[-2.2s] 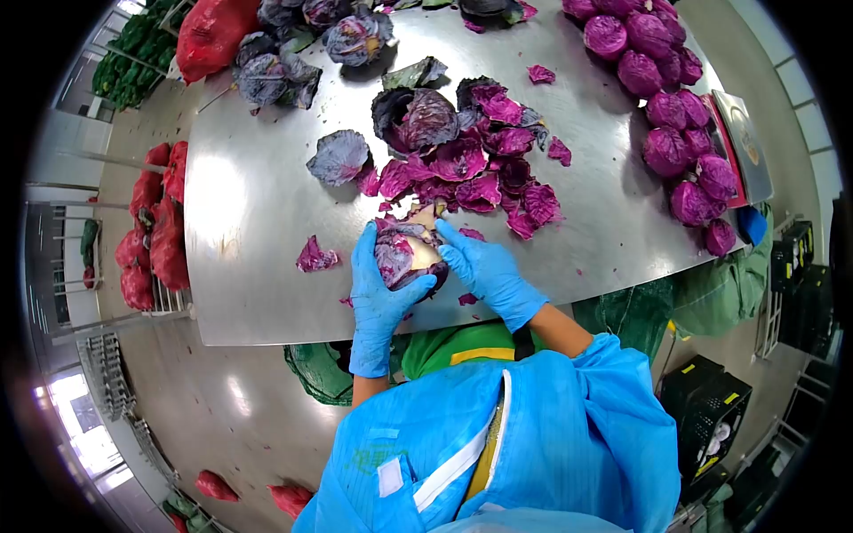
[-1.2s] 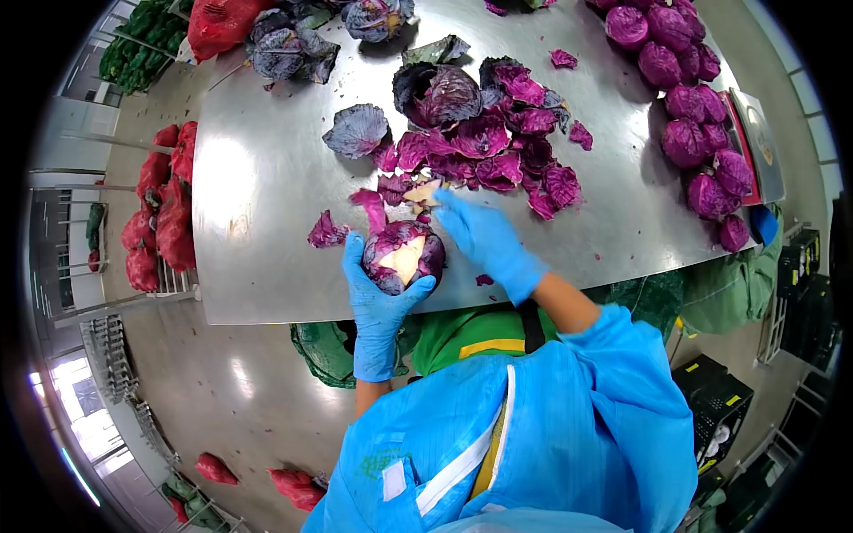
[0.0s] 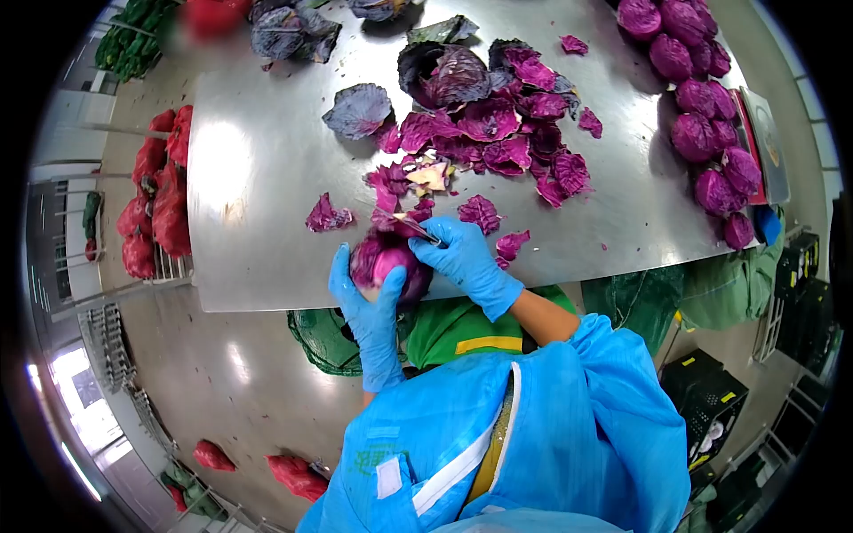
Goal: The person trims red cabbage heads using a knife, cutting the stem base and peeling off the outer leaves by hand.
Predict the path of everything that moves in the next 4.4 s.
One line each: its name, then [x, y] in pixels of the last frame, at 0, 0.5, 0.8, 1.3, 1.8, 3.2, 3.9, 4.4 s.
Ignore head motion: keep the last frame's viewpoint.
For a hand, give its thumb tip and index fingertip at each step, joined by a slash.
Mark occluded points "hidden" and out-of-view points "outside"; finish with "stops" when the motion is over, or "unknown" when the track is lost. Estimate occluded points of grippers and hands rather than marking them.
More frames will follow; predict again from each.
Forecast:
red cabbage head: [389, 265] [414, 253] [429, 241] [417, 239] [428, 237] [444, 215] [454, 222] [433, 234]
curved knife with dark handle: [426, 235] [430, 212] [452, 219] [438, 213] [437, 201] [478, 212] [492, 177] [462, 188]
left hand: [402, 275]/[340, 251] [438, 278]/[374, 228] [458, 264]/[386, 216] [439, 257]/[392, 206] [443, 249]/[390, 202] [471, 244]/[408, 190] [480, 248]/[413, 204] [451, 236]/[391, 203]
right hand: [413, 237]/[419, 228] [437, 226]/[437, 202] [466, 232]/[464, 201] [445, 230]/[436, 191] [440, 207]/[436, 186] [481, 228]/[492, 225] [485, 190]/[494, 183] [452, 222]/[467, 198]

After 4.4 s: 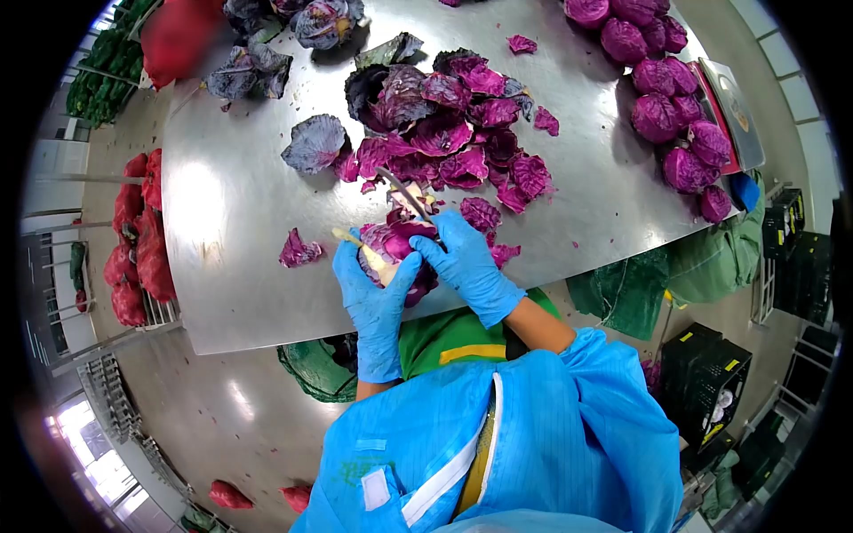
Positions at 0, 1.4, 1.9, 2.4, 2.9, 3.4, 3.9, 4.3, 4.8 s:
red cabbage head: [396, 259] [408, 226] [403, 220] [405, 221] [401, 218] [392, 227] [381, 233] [355, 246] [390, 219]
curved knife with dark handle: [420, 209] [438, 215] [432, 215] [437, 200] [419, 177] [424, 177] [468, 189] [496, 197] [428, 229]
left hand: [414, 259]/[352, 234] [436, 245]/[361, 202] [434, 239]/[368, 198] [434, 238]/[369, 200] [426, 228]/[369, 194] [403, 244]/[367, 194] [419, 257]/[354, 218] [360, 265]/[316, 234] [423, 251]/[351, 196]
right hand: [413, 244]/[426, 217] [447, 233]/[459, 230] [442, 225]/[452, 221] [439, 215]/[446, 199] [428, 183]/[429, 169] [411, 212]/[422, 210] [408, 235]/[406, 202] [490, 215]/[491, 201] [430, 244]/[445, 245]

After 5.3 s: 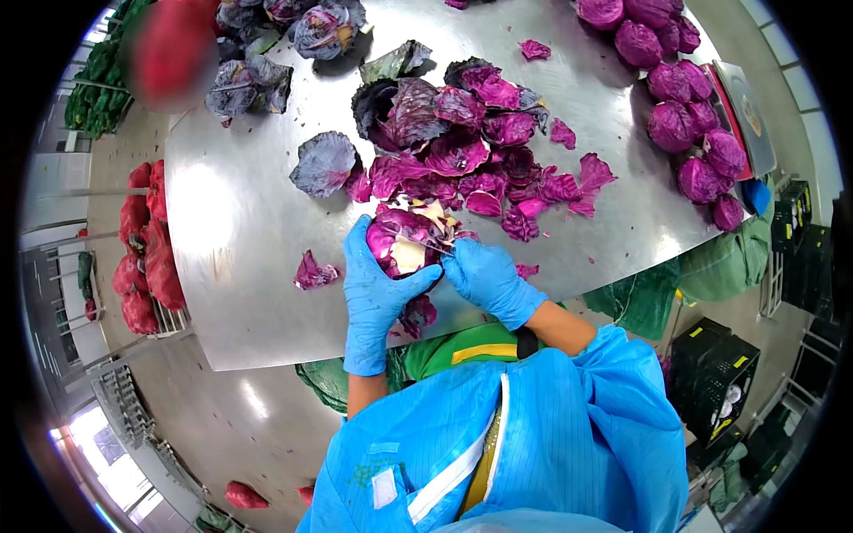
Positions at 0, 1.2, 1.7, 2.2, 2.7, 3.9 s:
red cabbage head: [403, 244] [413, 240] [386, 278] [405, 287] [401, 282] [393, 292]
curved knife with dark handle: [441, 251] [456, 190] [407, 259] [413, 283] [420, 308] [439, 265]
left hand: [436, 271]/[364, 220] [447, 261]/[370, 224] [396, 279]/[351, 259] [440, 302]/[350, 276] [442, 300]/[366, 277] [413, 313]/[353, 293]
right hand: [440, 261]/[456, 257] [434, 215]/[464, 196] [399, 271]/[411, 253] [432, 281]/[440, 209] [426, 299]/[423, 264] [423, 307]/[438, 273]

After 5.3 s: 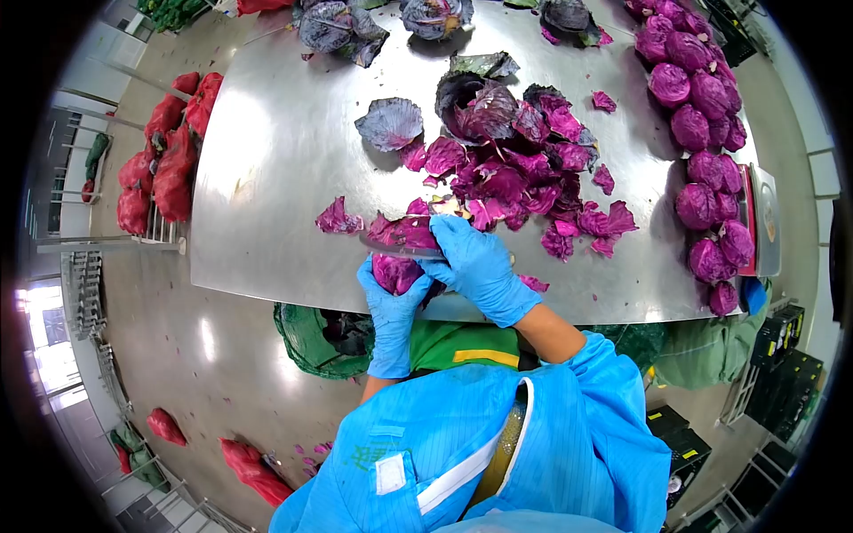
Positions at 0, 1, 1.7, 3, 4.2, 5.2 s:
red cabbage head: [401, 263] [444, 261] [485, 263] [498, 248] [479, 290] [460, 270]
curved knife with dark handle: [422, 255] [524, 280] [517, 259] [516, 242] [522, 202] [493, 257]
left hand: [428, 276]/[379, 255] [460, 298]/[402, 228] [488, 312]/[453, 206] [520, 285]/[473, 208] [481, 333]/[450, 259] [477, 284]/[424, 251]
right hand: [422, 263]/[436, 221] [514, 299]/[507, 288] [526, 283]/[530, 278] [533, 260]/[541, 258] [531, 224]/[531, 209] [486, 277]/[499, 248]

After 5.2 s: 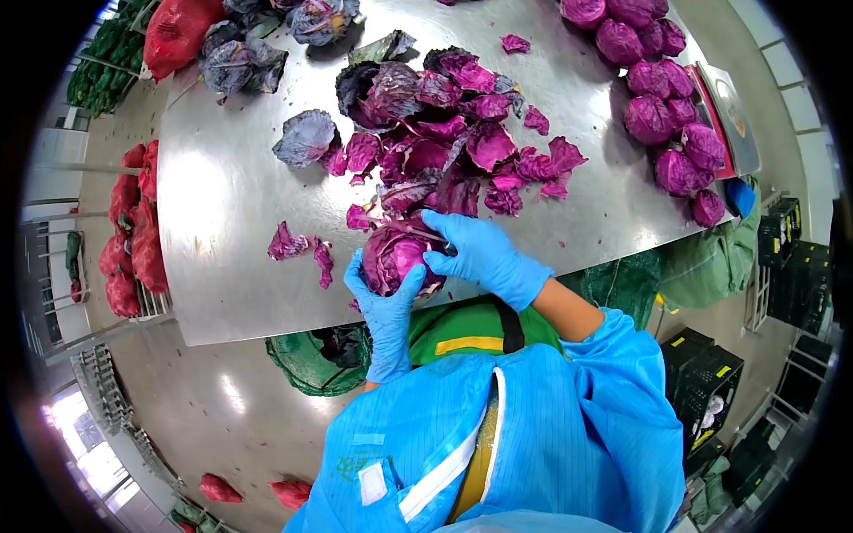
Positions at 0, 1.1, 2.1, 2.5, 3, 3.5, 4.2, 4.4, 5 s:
red cabbage head: [401, 259] [405, 260] [362, 217] [358, 216] [389, 215] [386, 230] [386, 236] [388, 234] [409, 242]
curved knife with dark handle: [429, 236] [397, 253] [410, 179] [387, 201] [413, 192] [435, 144] [410, 215] [404, 224] [436, 158]
left hand: [420, 268]/[363, 251] [427, 276]/[372, 230] [365, 208]/[318, 180] [385, 227]/[327, 196] [414, 240]/[345, 191] [416, 249]/[343, 205] [414, 262]/[339, 218] [419, 259]/[347, 212] [439, 277]/[370, 211]
right hand: [427, 258]/[433, 225] [415, 246]/[400, 215] [396, 211]/[407, 188] [391, 208]/[393, 182] [394, 229]/[403, 181] [444, 163]/[453, 155] [406, 240]/[406, 198] [409, 241]/[408, 197] [443, 215]/[441, 152]

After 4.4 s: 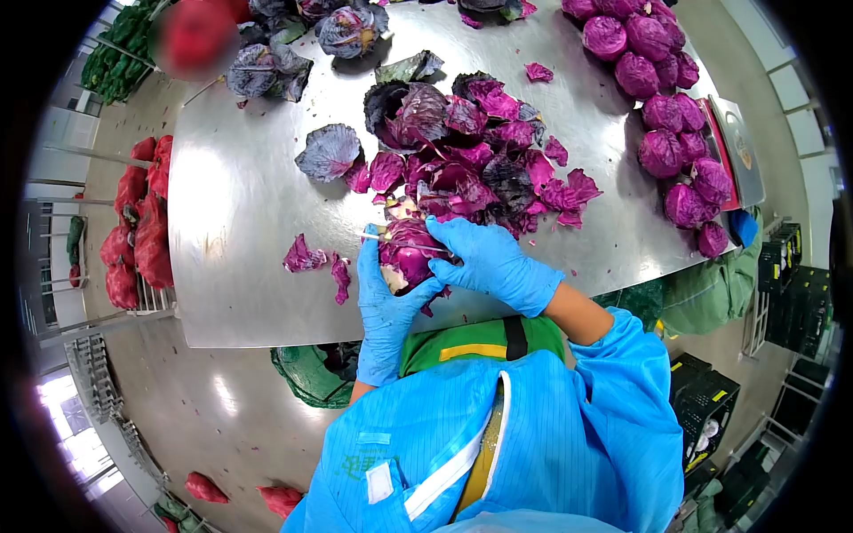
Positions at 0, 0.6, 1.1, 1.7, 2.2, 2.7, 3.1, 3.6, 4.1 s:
red cabbage head: [413, 257] [434, 267] [434, 266] [428, 261] [398, 274] [411, 272] [415, 271] [426, 273] [420, 294]
curved knife with dark handle: [429, 248] [467, 188] [453, 215] [464, 219] [460, 223] [442, 247] [443, 245] [431, 244] [522, 173]
left hand: [442, 283]/[373, 232] [460, 301]/[399, 234] [459, 299]/[403, 241] [451, 288]/[395, 228] [416, 301]/[356, 249] [434, 297]/[370, 247] [443, 303]/[369, 245] [460, 305]/[382, 245] [452, 323]/[378, 279]
right hand: [434, 265]/[434, 222] [471, 243]/[472, 181] [469, 226]/[480, 221] [448, 254]/[452, 216] [440, 255]/[447, 219] [453, 262]/[452, 237] [429, 276]/[434, 229] [451, 255]/[461, 240] [528, 192]/[530, 162]

